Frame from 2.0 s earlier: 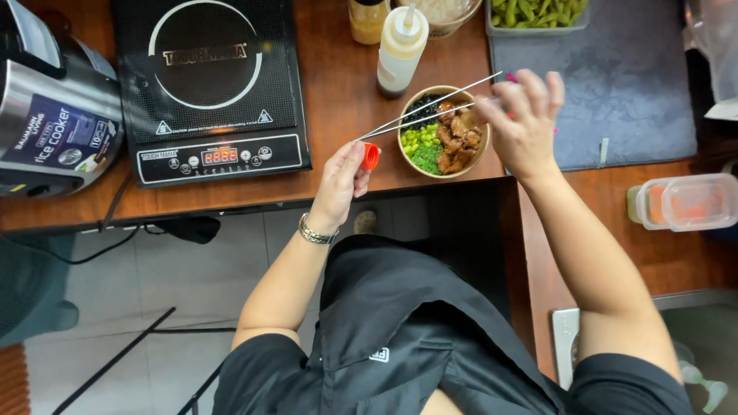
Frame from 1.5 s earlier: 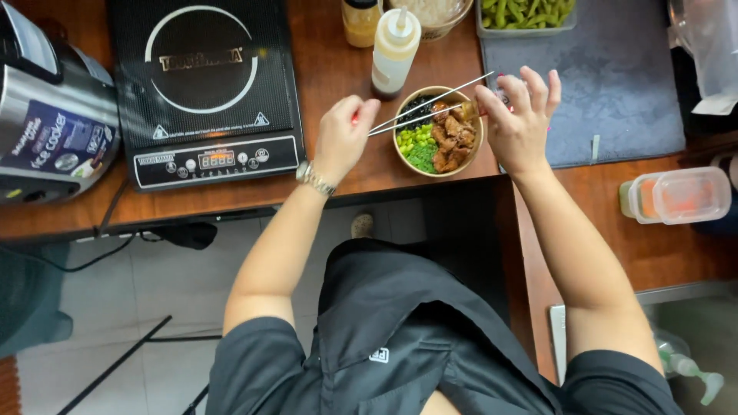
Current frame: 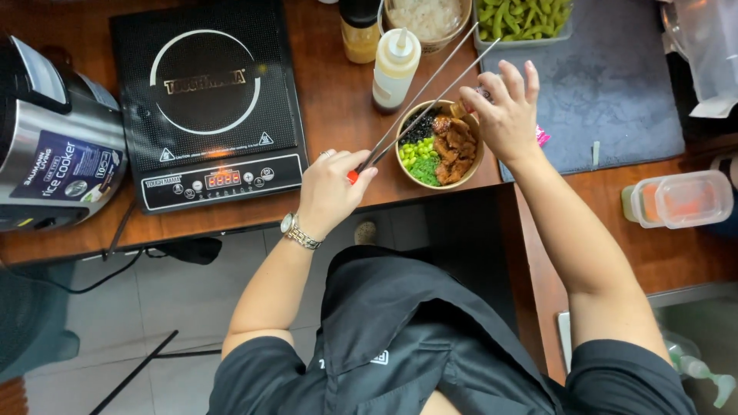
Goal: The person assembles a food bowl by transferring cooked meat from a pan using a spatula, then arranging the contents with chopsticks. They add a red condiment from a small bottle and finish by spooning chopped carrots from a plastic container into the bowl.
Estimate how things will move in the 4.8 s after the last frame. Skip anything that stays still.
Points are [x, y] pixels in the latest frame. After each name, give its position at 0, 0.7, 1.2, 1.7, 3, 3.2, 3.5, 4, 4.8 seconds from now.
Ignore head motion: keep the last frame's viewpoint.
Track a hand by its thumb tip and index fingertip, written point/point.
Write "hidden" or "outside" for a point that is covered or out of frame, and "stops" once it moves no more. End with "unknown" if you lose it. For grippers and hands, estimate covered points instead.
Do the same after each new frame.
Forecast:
small seasoning bottle: [466, 107] [468, 116] [492, 123] [492, 130] [515, 153] [514, 164] [468, 180] [481, 223] [335, 71]
red bottle cap: [353, 176] [356, 181] [362, 185] [365, 181] hidden hidden hidden [480, 198] [310, 52]
long metal tweezer tongs: [422, 106] [420, 110] [430, 115] [425, 116] [429, 116] [429, 119] [421, 129] stops
left hand: [372, 170]/[368, 160] [375, 176]/[370, 165] [381, 178]/[378, 169] [380, 177]/[378, 166] [386, 162]/[385, 151] [388, 168]/[382, 153] [464, 143]/[469, 130] [501, 220]/[518, 165] [329, 89]/[325, 62]
right hand: [476, 89]/[468, 90] [458, 103]/[467, 102] [508, 100]/[496, 108] [504, 112]/[494, 115] [488, 165]/[505, 136] [491, 175]/[506, 149] [453, 192]/[466, 170] [483, 230]/[460, 218] [445, 210]/[442, 169]

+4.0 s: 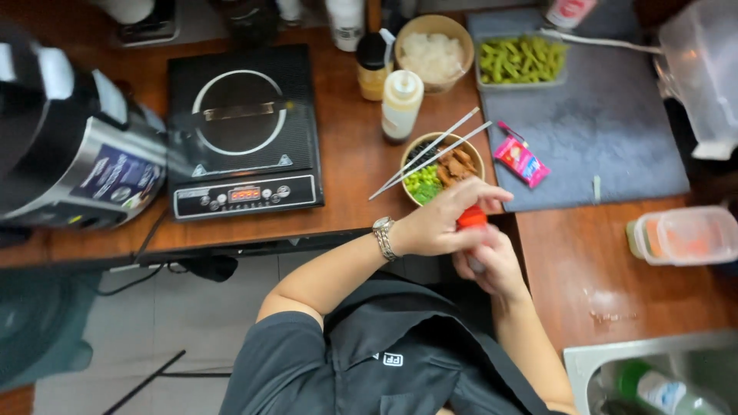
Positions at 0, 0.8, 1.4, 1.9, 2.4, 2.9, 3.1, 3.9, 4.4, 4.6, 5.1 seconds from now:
small seasoning bottle: [474, 244] [343, 102] [327, 49] [318, 19] [318, 19] [318, 19] [318, 19] hidden hidden hidden hidden
red bottle cap: [470, 218] [324, 87] outside [316, 6] [316, 6] [316, 6] [316, 6] hidden hidden hidden hidden
clear plastic container of orange topping: [685, 239] [685, 239] [689, 235] [685, 239] [568, 280] [558, 277] [561, 274] [576, 280] [569, 339] [521, 341] [493, 304]
clear plastic lid: [696, 236] [696, 236] [693, 236] [686, 239] [566, 273] [572, 273] [634, 264] [668, 228] stops
metal fork: hidden hidden hidden hidden hidden hidden hidden outside [628, 401] [602, 378] outside
left hand: [489, 238]/[505, 188] [340, 118]/[339, 96] [313, 13]/outside [540, 257]/[542, 246] [527, 272]/[529, 277] [526, 273]/[527, 279] [520, 269]/[521, 276] [535, 270]/[540, 263] [524, 344]/[530, 338] [483, 356]/[489, 337] [457, 323]/[463, 308]
right hand: [476, 251]/[456, 240] [441, 230]/[441, 194] [648, 252]/[670, 245] [651, 256]/[654, 257] [536, 299]/[545, 298] [565, 300]/[566, 301] [636, 286]/[630, 287] outside [617, 401]/[605, 392] [597, 370]/[594, 369] outside

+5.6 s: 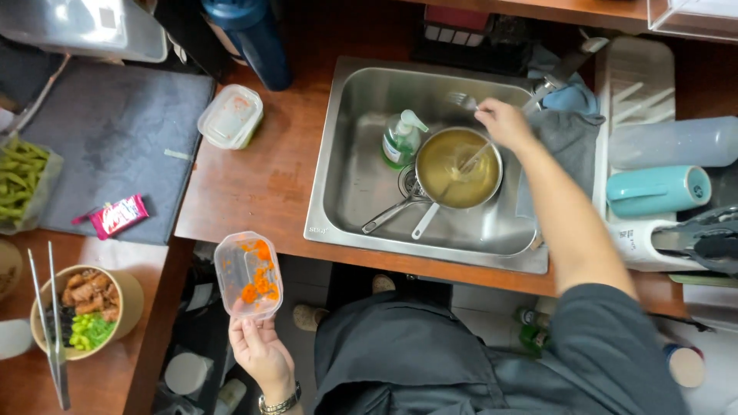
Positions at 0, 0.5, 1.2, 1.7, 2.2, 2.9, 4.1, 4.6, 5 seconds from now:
clear plastic container of orange topping: [248, 276] [263, 275] [275, 251] [249, 261] [209, 285] [183, 317] [175, 350] [138, 369] [121, 382]
metal fork: [480, 108] [485, 128] hidden hidden hidden [147, 314] [156, 356] [80, 295] [58, 290]
left hand: [245, 321]/[242, 304] [256, 319]/[252, 300] [267, 291]/[272, 292] [237, 301]/[248, 304] [174, 313]/[188, 309] [150, 318]/[156, 317] [129, 362]/[144, 363] [93, 393]/[110, 383] [83, 402]/[94, 409]
right hand: [477, 113]/[477, 112] [489, 124]/[495, 133] [555, 72]/[559, 71] [513, 172]/[507, 170] [452, 171]/[457, 172] [216, 245]/[211, 264] [206, 311]/[199, 318] [119, 262]/[118, 263] [99, 248]/[91, 261]

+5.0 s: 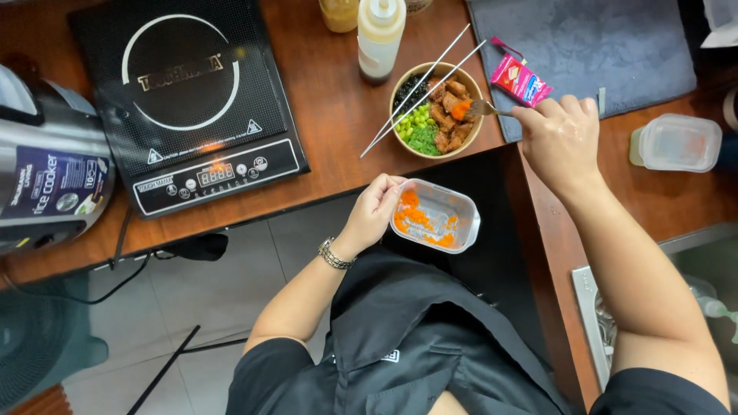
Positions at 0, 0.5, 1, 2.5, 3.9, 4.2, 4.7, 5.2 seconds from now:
clear plastic container of orange topping: [435, 216] [437, 216] [435, 221] [440, 225] [529, 230] [580, 256] [551, 244] [488, 206]
metal fork: [498, 112] [497, 104] [510, 95] [479, 126] [674, 219] [649, 299] [599, 269] [524, 216]
left hand: [397, 187]/[395, 201] [403, 180]/[398, 194] [400, 185]/[396, 198] [405, 203]/[407, 214] [503, 213]/[501, 219] [570, 251]/[562, 254] [531, 253]/[525, 255] [454, 204]/[455, 211]
right hand: [535, 115]/[516, 112] [530, 100]/[519, 103] [555, 100]/[534, 100] [497, 152]/[488, 139] [648, 251]/[658, 235] [663, 329]/[658, 317] [624, 290]/[614, 282] [555, 226]/[542, 218]

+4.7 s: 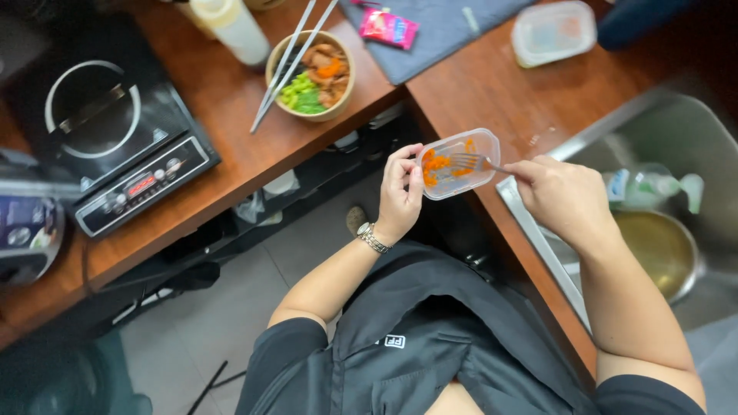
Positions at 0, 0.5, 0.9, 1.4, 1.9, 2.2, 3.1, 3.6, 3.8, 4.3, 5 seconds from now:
clear plastic container of orange topping: [458, 164] [379, 142] [337, 143] [328, 142] [326, 145] [329, 148] [459, 147] [527, 134] [554, 126] stops
clear plastic lid: [555, 31] [555, 31] [555, 31] [555, 31] [555, 31] [555, 31] [555, 31] [555, 31] [555, 31] [583, 18] [556, 127]
metal fork: [490, 166] [404, 138] [368, 63] [361, 65] [360, 62] [361, 78] [480, 175] [598, 225] [614, 254] [635, 260] [616, 215]
left hand: [415, 168]/[416, 174] [342, 148]/[348, 155] [305, 150]/[310, 158] [296, 144]/[301, 153] [295, 147]/[300, 156] [297, 150]/[302, 158] [417, 148]/[416, 155] [488, 135]/[486, 137] [509, 101]/[495, 89] [569, 44]/outside [554, 163]/[593, 112]
right hand: [517, 178]/[509, 174] [430, 136]/[421, 135] [387, 67]/[380, 64] [381, 78]/[371, 75] [383, 85]/[371, 78] [376, 100]/[368, 86] [495, 201]/[494, 187] [597, 249]/[597, 238] [614, 270]/[619, 259] [623, 282]/[630, 272] [608, 237]/[616, 231]

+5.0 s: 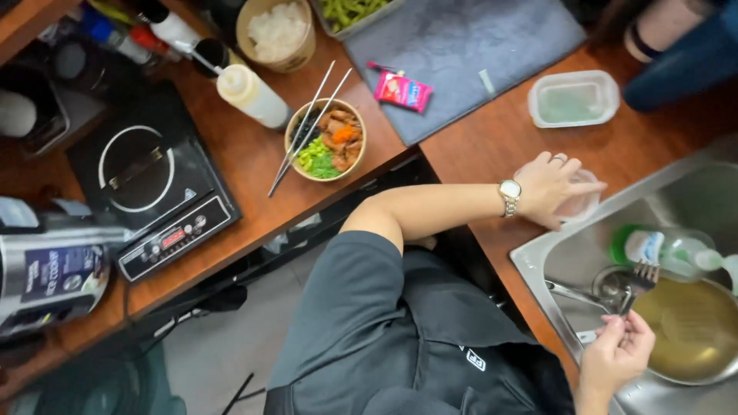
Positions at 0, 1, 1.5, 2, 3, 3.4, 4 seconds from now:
clear plastic container of orange topping: [567, 198] [606, 161] hidden hidden [505, 243] [537, 243] [541, 268]
clear plastic lid: [570, 194] [603, 153] hidden hidden [500, 236] [526, 236] [531, 261]
lidded plastic container of green topping: [573, 99] [560, 142] hidden hidden [489, 227] [506, 229] [513, 250]
metal fork: [632, 295] [603, 413] outside outside outside outside outside
left hand: [566, 231]/[608, 184] [641, 127]/[646, 137] unknown
right hand: [621, 318]/[631, 312] outside outside outside outside outside outside

